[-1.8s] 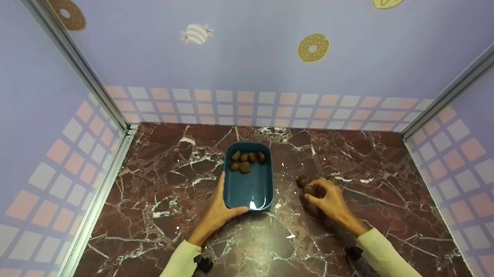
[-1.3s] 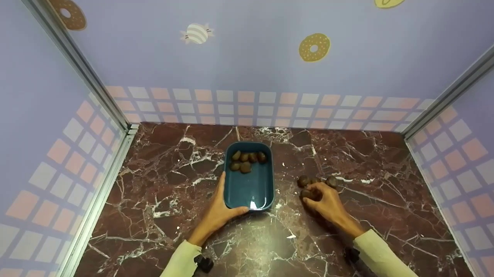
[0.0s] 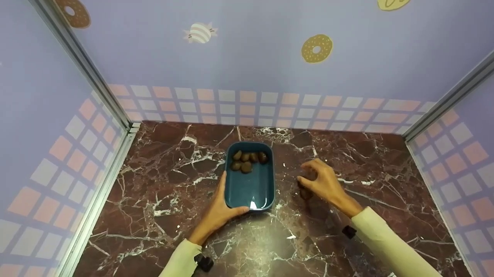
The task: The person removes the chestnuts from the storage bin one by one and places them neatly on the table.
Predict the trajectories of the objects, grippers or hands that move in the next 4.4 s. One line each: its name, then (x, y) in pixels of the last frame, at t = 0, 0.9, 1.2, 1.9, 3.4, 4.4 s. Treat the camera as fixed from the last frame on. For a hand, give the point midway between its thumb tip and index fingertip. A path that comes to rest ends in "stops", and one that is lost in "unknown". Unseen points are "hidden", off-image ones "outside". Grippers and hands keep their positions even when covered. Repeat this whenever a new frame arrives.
brown chestnut: (262, 157) (262, 157) (262, 157) (263, 160) (262, 171) (269, 178)
right hand: (297, 170) (267, 161) (260, 159) (257, 156) (259, 169) (263, 175)

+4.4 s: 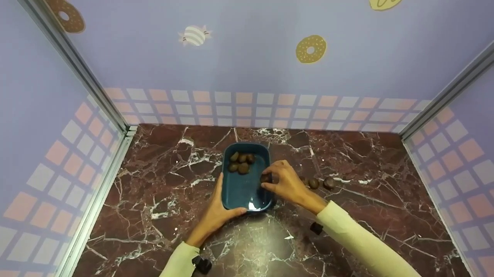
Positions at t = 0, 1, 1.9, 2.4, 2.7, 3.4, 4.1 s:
brown chestnut: (266, 179) (291, 176) (315, 180) (320, 188) (319, 193) stops
right hand: (260, 176) (286, 173) (310, 177) (316, 187) (316, 191) (314, 191) (311, 181)

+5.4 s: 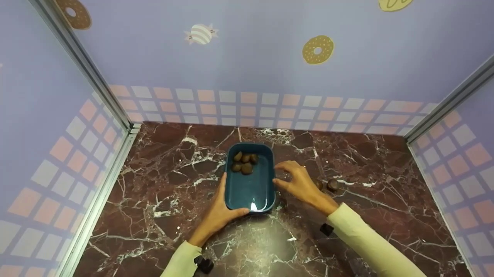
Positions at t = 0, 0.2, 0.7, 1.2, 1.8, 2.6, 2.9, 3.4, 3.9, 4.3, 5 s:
brown chestnut: (247, 168) (247, 168) (247, 168) (247, 168) (247, 168) (246, 177) (245, 177) (250, 177) (262, 178) (279, 178) (299, 176)
right hand: (271, 171) (264, 170) (255, 172) (249, 171) (245, 166) (244, 174) (244, 174) (249, 175) (261, 177) (278, 177) (297, 176)

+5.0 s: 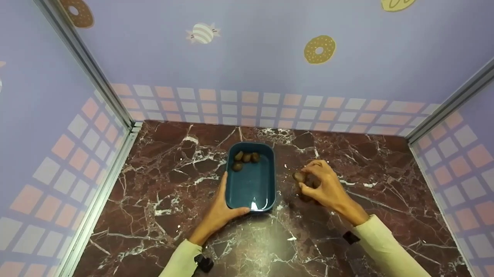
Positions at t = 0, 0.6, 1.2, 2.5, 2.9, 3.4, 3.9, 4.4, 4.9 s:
brown chestnut: (299, 176) (306, 180) (320, 184) (339, 202) (337, 202) stops
right hand: (298, 176) (306, 179) (320, 184) (338, 200) (337, 200) (336, 198) (335, 198) stops

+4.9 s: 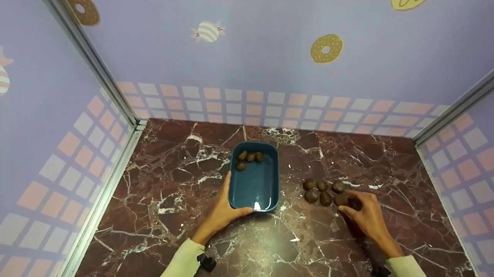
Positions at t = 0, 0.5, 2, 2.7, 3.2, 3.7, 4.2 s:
brown chestnut: (241, 165) (241, 165) (241, 165) (240, 165) (241, 166) (241, 175) (248, 173)
right hand: (340, 196) (329, 176) (254, 157) (239, 159) (236, 162) (236, 173) (243, 170)

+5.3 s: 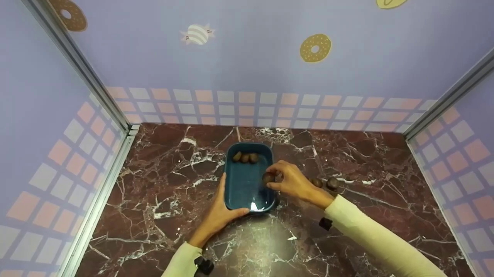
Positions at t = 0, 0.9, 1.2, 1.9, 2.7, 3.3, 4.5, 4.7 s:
brown chestnut: (269, 178) (298, 172) stops
right hand: (264, 175) (294, 169) (299, 166) (298, 166) (291, 157) (262, 159) (248, 162) (247, 164)

